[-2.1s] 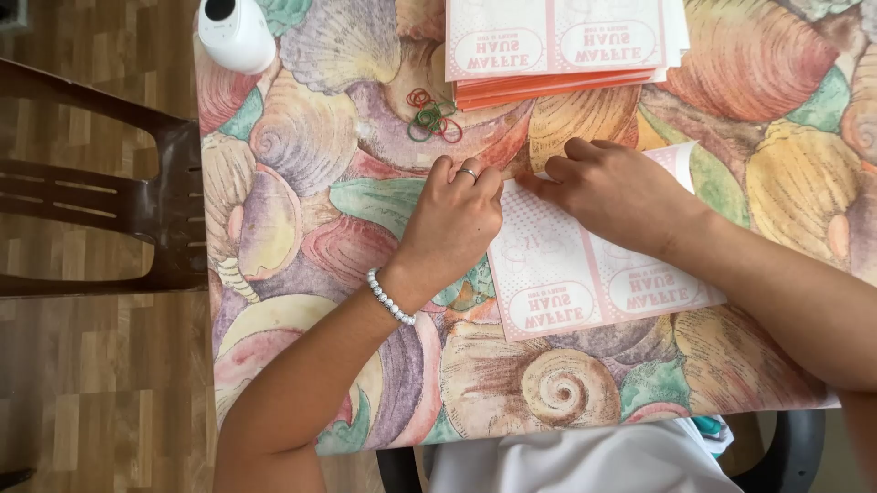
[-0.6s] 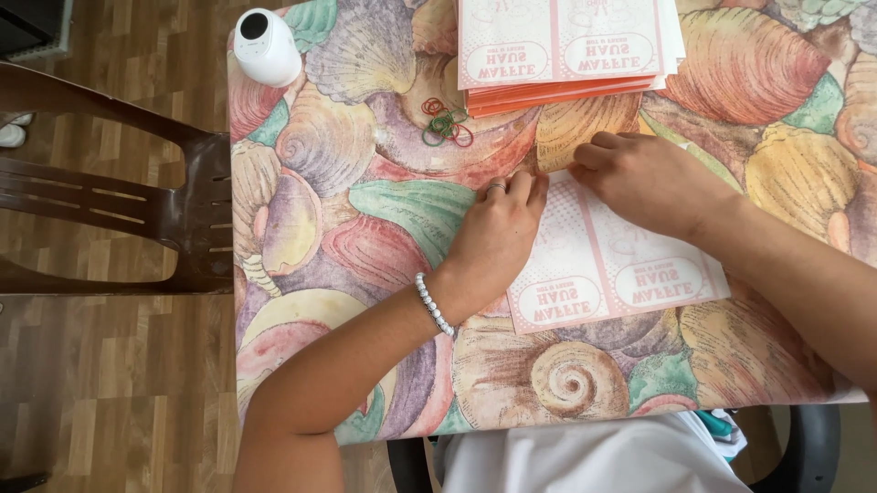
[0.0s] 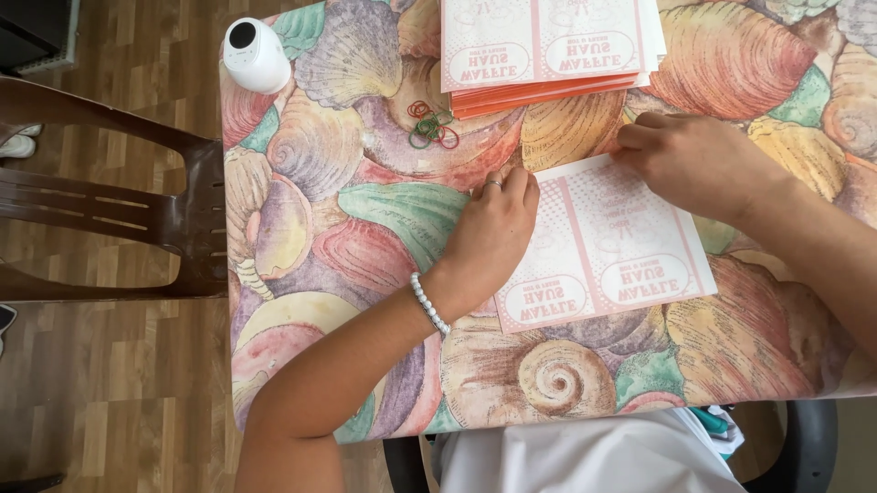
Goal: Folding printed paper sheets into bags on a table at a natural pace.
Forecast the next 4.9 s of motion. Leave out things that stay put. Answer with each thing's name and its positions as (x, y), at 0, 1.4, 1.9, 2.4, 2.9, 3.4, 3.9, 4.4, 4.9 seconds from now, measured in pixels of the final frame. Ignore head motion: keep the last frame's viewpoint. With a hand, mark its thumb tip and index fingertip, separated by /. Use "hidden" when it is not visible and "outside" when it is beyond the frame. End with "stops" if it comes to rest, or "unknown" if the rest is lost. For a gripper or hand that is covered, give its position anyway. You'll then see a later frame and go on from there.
white and orange Waffle Haus paper sheet: (586, 236) (590, 234) (588, 236) (583, 236) (578, 236) (587, 235) (668, 155) (554, 161) (526, 180)
left hand: (512, 205)/(525, 184) (552, 197)/(577, 161) (545, 197)/(571, 165) (511, 202)/(527, 176) (497, 211)/(514, 181) (582, 216)/(573, 153) (589, 169)/(576, 167) (532, 176)/(508, 187) (525, 216)/(506, 163)
right hand: (646, 166)/(629, 167) (641, 165)/(636, 168) (687, 161)/(664, 157) (634, 174)/(602, 163) (581, 191)/(577, 194) (667, 160)/(664, 169) outside (516, 101)/(529, 35) (479, 93)/(492, 90)

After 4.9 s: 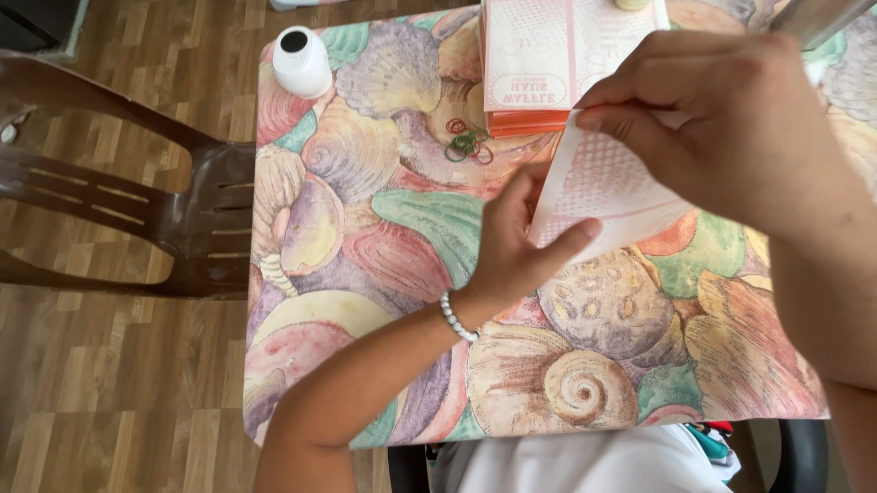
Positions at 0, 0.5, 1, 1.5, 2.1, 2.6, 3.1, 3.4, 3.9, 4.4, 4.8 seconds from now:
white and orange Waffle Haus paper sheet: (603, 192) (585, 269) (591, 258) stops
left hand: (595, 226)/(571, 178) (500, 202)/(503, 204) (509, 225)/(504, 201) (509, 227)/(504, 204) (510, 225)/(503, 213) (508, 227)/(500, 207) (506, 228)/(499, 202) (507, 229)/(505, 193) (510, 233)/(530, 178) (514, 216)/(531, 201) (525, 214)/(551, 190)
right hand: (578, 109)/(588, 108) (512, 186)/(507, 179) (511, 191)/(508, 184) (528, 196)/(530, 199) (535, 197)/(540, 201) (541, 199)/(546, 208) (541, 198)/(545, 206) (538, 198)/(544, 206) (554, 198)/(557, 200) (606, 196)/(580, 188) (608, 193)/(571, 191)

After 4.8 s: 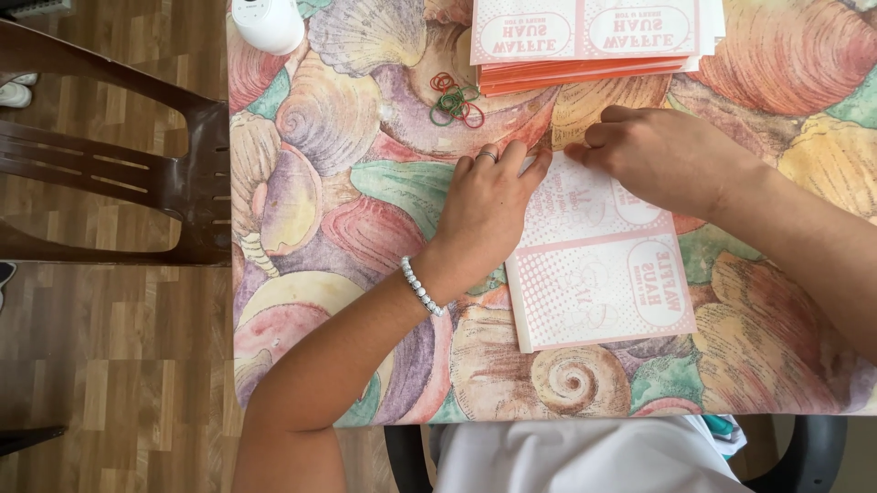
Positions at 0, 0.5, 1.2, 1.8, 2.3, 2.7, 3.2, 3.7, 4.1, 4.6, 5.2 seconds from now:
white and orange Waffle Haus paper sheet: (593, 238) (594, 242) (595, 240) (588, 238) (594, 243) (604, 170) (647, 136) (631, 183) (601, 170) (634, 159) (627, 177)
left hand: (516, 184)/(547, 155) (527, 190)/(553, 153) (550, 182)/(578, 149) (549, 179)/(572, 148) (524, 186)/(521, 162) (530, 126)/(524, 95) (543, 152)/(551, 139) (517, 128)/(530, 125) (528, 127)/(528, 110) (558, 172)/(548, 139) (537, 158)/(538, 137)
right hand: (617, 156)/(574, 154) (646, 158)/(601, 147) (647, 159)/(606, 150) (606, 161)/(594, 161) (653, 136)/(665, 79) (674, 137)/(680, 109) (676, 151)/(676, 112) (712, 144)/(694, 151) (766, 216)/(734, 36) (643, 131)/(644, 63) (677, 160)/(743, 74)

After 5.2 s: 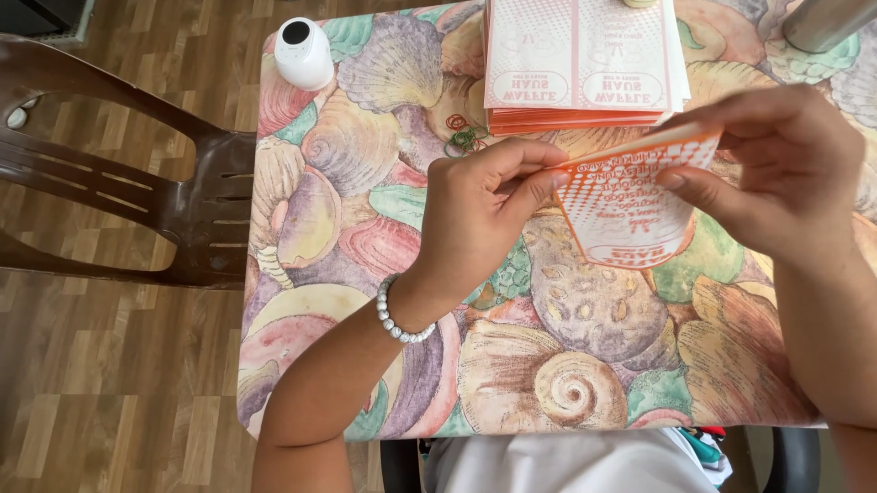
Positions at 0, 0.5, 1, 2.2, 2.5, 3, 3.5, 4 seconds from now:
white and orange Waffle Haus paper sheet: (630, 196) (569, 219) (562, 219) (564, 222) (565, 223) (593, 232) (604, 220) (601, 215)
left hand: (561, 176)/(562, 161) (551, 175)/(556, 167) (564, 180)/(560, 170) (557, 177)/(547, 158) (558, 178)/(545, 161) (571, 190)/(562, 196) (573, 190)/(559, 175) (575, 180)/(564, 188)
right hand: (667, 187)/(715, 122) (629, 255)/(617, 236) (645, 227)/(623, 210) (641, 219)/(636, 205) (645, 220)/(634, 210) (665, 221)/(669, 207) (680, 193)/(684, 155) (669, 183)/(676, 157)

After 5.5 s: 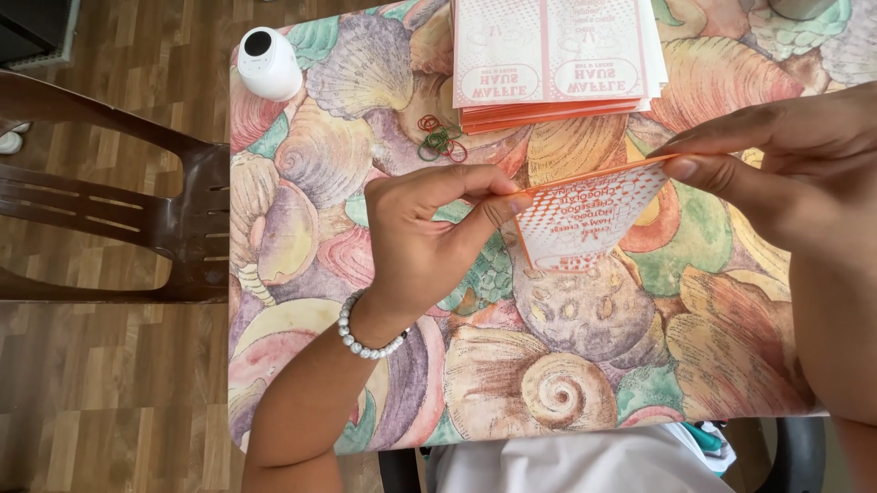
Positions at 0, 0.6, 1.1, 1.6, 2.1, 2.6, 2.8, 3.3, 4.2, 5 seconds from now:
white and orange Waffle Haus paper sheet: (586, 212) (562, 193) (603, 210) (606, 205) (608, 206) (608, 208) (605, 207) (600, 210) (599, 206) (608, 211)
left hand: (523, 191)/(511, 195) (511, 185)/(502, 187) (520, 202)/(520, 207) (548, 237)/(555, 190) (549, 241)/(551, 186) (549, 244)/(553, 188) (549, 244)/(553, 189) (547, 248)/(552, 189) (542, 252)/(548, 189) (547, 184)/(543, 173)
right hand: (665, 154)/(712, 189) (509, 243)/(529, 223) (565, 264)/(571, 257) (600, 262)/(596, 249) (650, 254)/(625, 244) (656, 251)/(634, 242) (635, 250)/(627, 233) (629, 165)/(611, 170) (607, 215)/(584, 192) (666, 180)/(653, 168)

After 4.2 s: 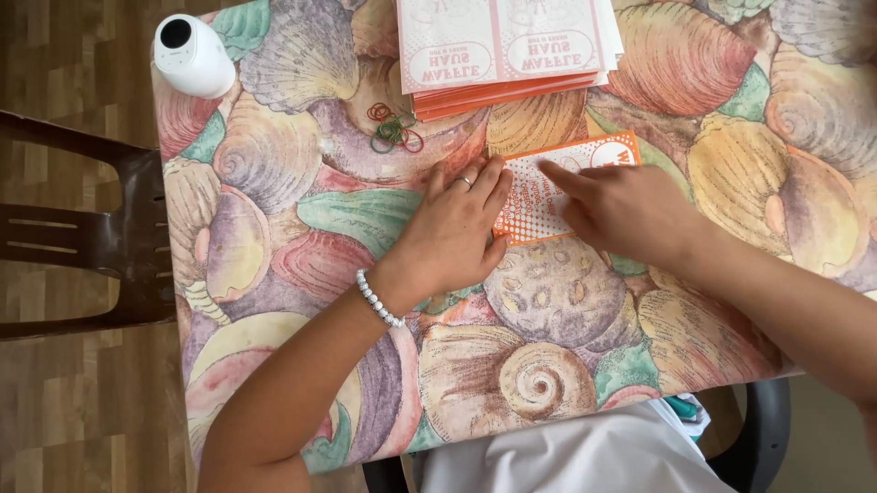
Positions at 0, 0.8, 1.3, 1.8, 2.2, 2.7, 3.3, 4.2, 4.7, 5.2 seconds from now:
white and orange Waffle Haus paper sheet: (562, 189) (573, 192) (663, 225) hidden hidden hidden hidden hidden hidden hidden
white and orange Waffle Haus paper sheet: (496, 36) (496, 36) (496, 36) (496, 36) outside outside outside (435, 71) (462, 86) (512, 109)
left hand: (508, 241)/(510, 175) (509, 168)/(504, 157) (585, 169)/(564, 185) (449, 84)/(448, 51) (457, 57)/(449, 66) (441, 56)/(404, 20) (433, 36)/outside (370, 51)/(371, 63) (418, 94)/(423, 73) (402, 101)/(412, 84)
right hand: (571, 198)/(546, 175) (628, 156)/(615, 144) (652, 182)/(644, 183) (856, 21)/outside (488, 57)/(483, 66) (475, 53)/(487, 56) (479, 62)/(475, 62) outside (582, 82)/(593, 16) (625, 83)/(626, 37)

